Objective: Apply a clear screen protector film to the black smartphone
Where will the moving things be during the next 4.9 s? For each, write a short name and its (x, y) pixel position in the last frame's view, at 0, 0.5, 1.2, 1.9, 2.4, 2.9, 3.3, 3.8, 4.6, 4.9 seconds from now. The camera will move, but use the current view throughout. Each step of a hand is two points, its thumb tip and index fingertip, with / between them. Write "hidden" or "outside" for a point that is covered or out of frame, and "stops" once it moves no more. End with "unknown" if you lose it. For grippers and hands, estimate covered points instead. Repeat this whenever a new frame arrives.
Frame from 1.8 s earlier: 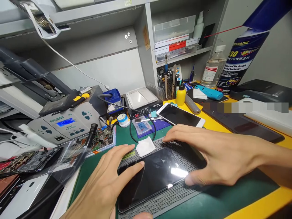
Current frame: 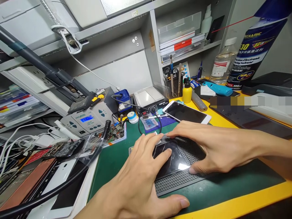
white cleaning wipe: (153, 134) (153, 134) (153, 134) (153, 134) (153, 134) (152, 140) (155, 155) (148, 164) (122, 168) (115, 174)
left hand: (182, 206)/(174, 154) (137, 212)/(141, 173) (163, 214)/(160, 165) (136, 213)/(144, 177) (109, 142)/(115, 137) (145, 145)/(146, 145) (144, 152)/(144, 154) (123, 136)/(126, 139) (117, 133)/(122, 137) (117, 132)/(122, 136)
right hand: (195, 172)/(166, 138) (193, 170)/(166, 139) (189, 169)/(165, 140) (190, 167)/(166, 140) (177, 131)/(172, 128) (180, 117)/(176, 120) (181, 121)/(177, 123) (164, 179)/(154, 163) (121, 202)/(124, 165) (119, 209)/(118, 172)

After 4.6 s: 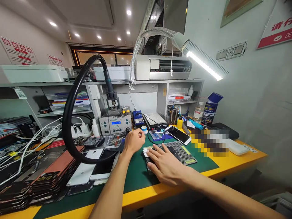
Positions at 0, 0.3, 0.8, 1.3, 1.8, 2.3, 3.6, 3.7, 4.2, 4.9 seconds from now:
white cleaning wipe: (146, 151) (143, 154) (149, 161) (161, 159) (155, 161) (173, 153) (170, 149) (172, 151) (161, 151) (165, 151)
left hand: (143, 133)/(144, 136) (143, 133)/(144, 136) (145, 134)/(144, 138) (146, 135)/(144, 140) (146, 136)/(144, 141) (147, 136)/(145, 141) stops
right hand: (149, 164)/(145, 152) (148, 167)/(143, 155) (153, 176)/(149, 159) (165, 173)/(160, 158) (158, 177)/(153, 160) (175, 165)/(171, 153) (171, 161)/(168, 150) (174, 164)/(170, 152) (162, 162)/(159, 151) (166, 162)/(163, 151)

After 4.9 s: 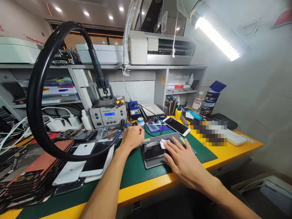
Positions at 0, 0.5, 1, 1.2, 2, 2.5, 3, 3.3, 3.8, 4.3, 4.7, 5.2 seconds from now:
white cleaning wipe: (163, 144) (158, 139) (151, 142) (144, 143) (155, 153) (172, 147) (168, 140) (159, 140) (139, 145) (143, 157) (158, 154) (175, 149)
left hand: (142, 131)/(143, 134) (142, 137)/(143, 142) (140, 138)/(144, 141) (139, 138)/(143, 141) (138, 140)/(143, 141) (138, 139)/(142, 142) (138, 140)/(142, 142) (138, 140)/(142, 142) (137, 139)/(142, 141) (138, 139)/(142, 141) (141, 138)/(142, 141) (142, 138)/(141, 142)
right hand: (164, 155)/(161, 144) (165, 150)/(157, 141) (159, 154)/(150, 142) (153, 155)/(144, 144) (167, 167)/(153, 154) (184, 159)/(170, 148) (175, 152)/(167, 140) (166, 152)/(158, 141) (144, 158)/(139, 147) (149, 177)/(142, 157) (166, 174)/(156, 155) (184, 168)/(173, 149)

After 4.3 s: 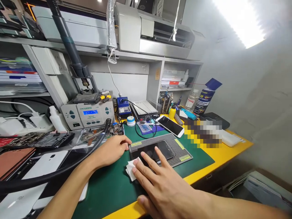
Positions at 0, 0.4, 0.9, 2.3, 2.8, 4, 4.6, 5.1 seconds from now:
white cleaning wipe: (133, 169) (152, 163) (171, 155) (139, 149) (126, 158) (169, 154) (162, 141) (132, 152)
right hand: (140, 200)/(130, 168) (162, 191)/(149, 164) (181, 178)/(169, 156) (144, 163)/(138, 149) (131, 175)/(125, 159) (179, 172)/(168, 152) (167, 151)/(160, 141) (137, 163)/(131, 153)

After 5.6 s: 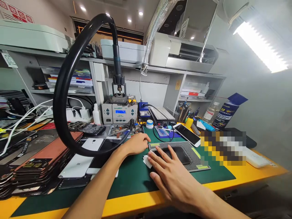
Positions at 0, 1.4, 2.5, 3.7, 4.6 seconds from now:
white cleaning wipe: (148, 161) (188, 157) (153, 150) (185, 161) (178, 147)
right hand: (152, 175)/(145, 160) (194, 172)/(185, 157) (157, 161)/(151, 151) (193, 179)/(183, 159) (181, 156)/(175, 147)

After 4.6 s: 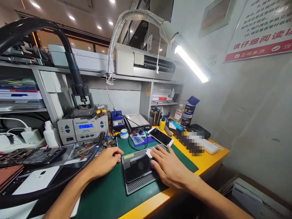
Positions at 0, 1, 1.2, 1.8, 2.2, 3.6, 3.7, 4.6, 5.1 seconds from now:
white cleaning wipe: (150, 153) (118, 176) (120, 183) (157, 165) (157, 157) (132, 177) (141, 173) (162, 157) (143, 146)
left hand: (122, 154)/(124, 156) (121, 154)/(123, 156) (122, 154)/(123, 155) (123, 155)/(124, 156) (123, 155)/(124, 156) (120, 156)/(124, 156) (121, 155)/(124, 156) (109, 133)/(108, 131) (111, 136)/(110, 133)
right hand: (152, 162)/(148, 153) (117, 200)/(116, 174) (122, 210)/(119, 179) (163, 183)/(155, 164) (161, 170)/(155, 157) (138, 201)/(130, 178) (147, 195)/(138, 173) (166, 154)/(162, 160) (141, 141)/(141, 147)

